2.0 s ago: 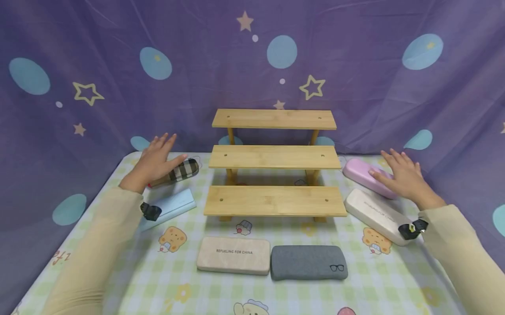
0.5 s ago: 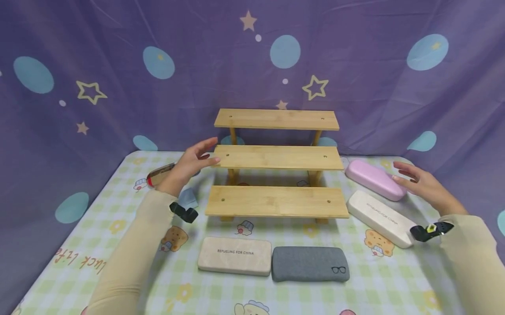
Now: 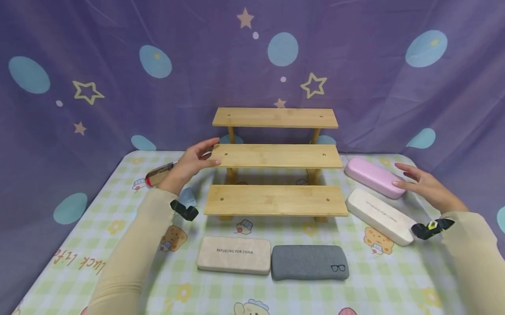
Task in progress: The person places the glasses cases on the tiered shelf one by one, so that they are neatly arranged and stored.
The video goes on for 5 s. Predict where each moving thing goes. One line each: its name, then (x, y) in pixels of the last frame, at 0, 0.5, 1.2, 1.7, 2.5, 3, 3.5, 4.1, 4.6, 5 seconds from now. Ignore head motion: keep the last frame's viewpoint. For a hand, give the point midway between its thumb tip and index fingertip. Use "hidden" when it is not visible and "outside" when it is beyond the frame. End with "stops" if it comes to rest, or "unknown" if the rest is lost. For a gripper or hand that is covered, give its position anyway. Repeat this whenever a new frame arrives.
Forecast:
pink glasses case: (375, 178) (375, 178) (376, 176) (376, 176) (385, 170) (399, 154) (391, 143) (357, 129) (328, 117) (307, 113)
right hand: (389, 173) (388, 178) (386, 184) (384, 184) (395, 173) (411, 159) (404, 146) (368, 129) (340, 117) (318, 112)

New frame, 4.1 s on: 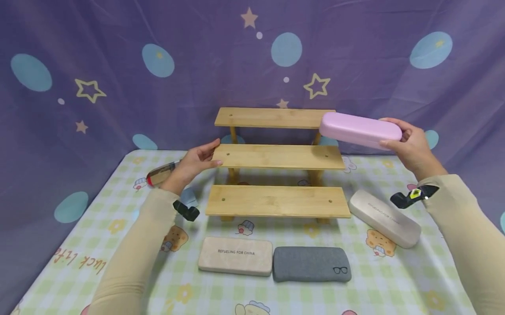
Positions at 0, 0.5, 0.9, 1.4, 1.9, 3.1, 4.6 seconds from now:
pink glasses case: (361, 130) (331, 118) (310, 114) (282, 114) (262, 107) (247, 108) (246, 110)
right hand: (372, 131) (343, 118) (322, 112) (293, 111) (273, 104) (257, 104) (266, 101)

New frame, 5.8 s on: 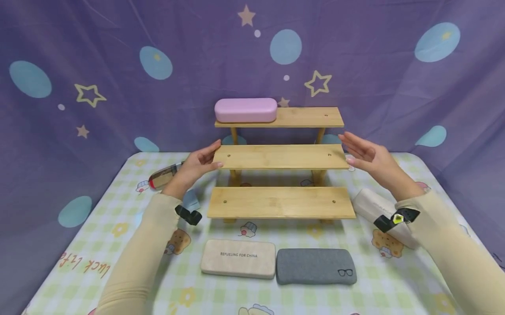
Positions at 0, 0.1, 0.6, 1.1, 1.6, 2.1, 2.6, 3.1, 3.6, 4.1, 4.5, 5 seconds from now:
white glasses case: (385, 216) (385, 216) (385, 216) (385, 216) (385, 216) (385, 216) (390, 216) (392, 218) (391, 217) (396, 213) (409, 199) (406, 171)
right hand: (339, 146) (344, 151) (368, 177) (392, 197) (403, 211) (401, 216) (397, 221) (396, 222) (398, 224) (404, 215) (416, 203) (411, 180)

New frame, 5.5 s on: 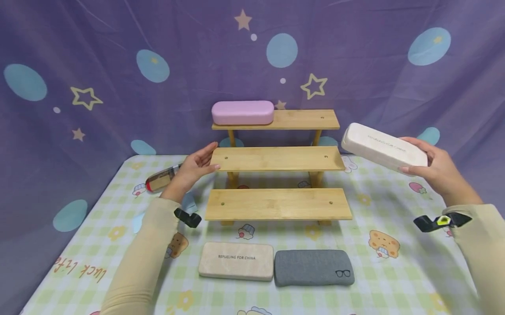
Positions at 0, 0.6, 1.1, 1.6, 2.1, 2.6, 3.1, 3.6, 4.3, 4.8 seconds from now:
white glasses case: (384, 148) (355, 128) (338, 117) (325, 113) (317, 113) (311, 114) stops
right hand: (392, 155) (363, 131) (345, 118) (332, 114) (324, 114) (318, 115) (317, 110) (315, 107) (317, 107) (333, 109)

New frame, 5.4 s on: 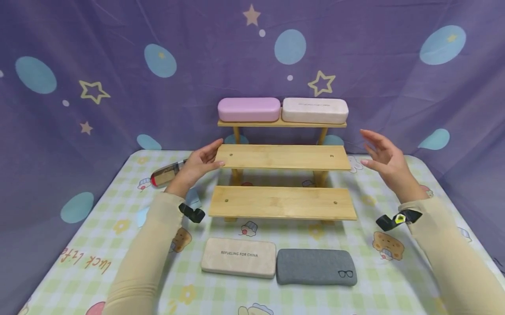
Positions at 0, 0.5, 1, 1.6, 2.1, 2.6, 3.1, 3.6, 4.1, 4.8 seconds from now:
right hand: (356, 147) (350, 188) (338, 231) (334, 257) (332, 260) (328, 265) (326, 267) (329, 266) (332, 266) (335, 256)

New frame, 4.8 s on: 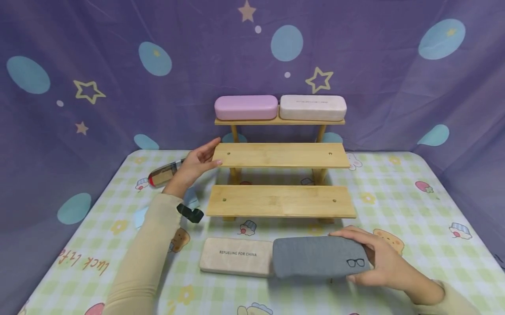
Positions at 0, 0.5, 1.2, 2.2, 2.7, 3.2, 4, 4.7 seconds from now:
gray glasses case: (320, 257) (315, 216) (287, 169) (255, 142) (246, 142) (244, 146) stops
right hand: (334, 255) (328, 216) (300, 168) (265, 140) (255, 139) (252, 143) (251, 145) (262, 147)

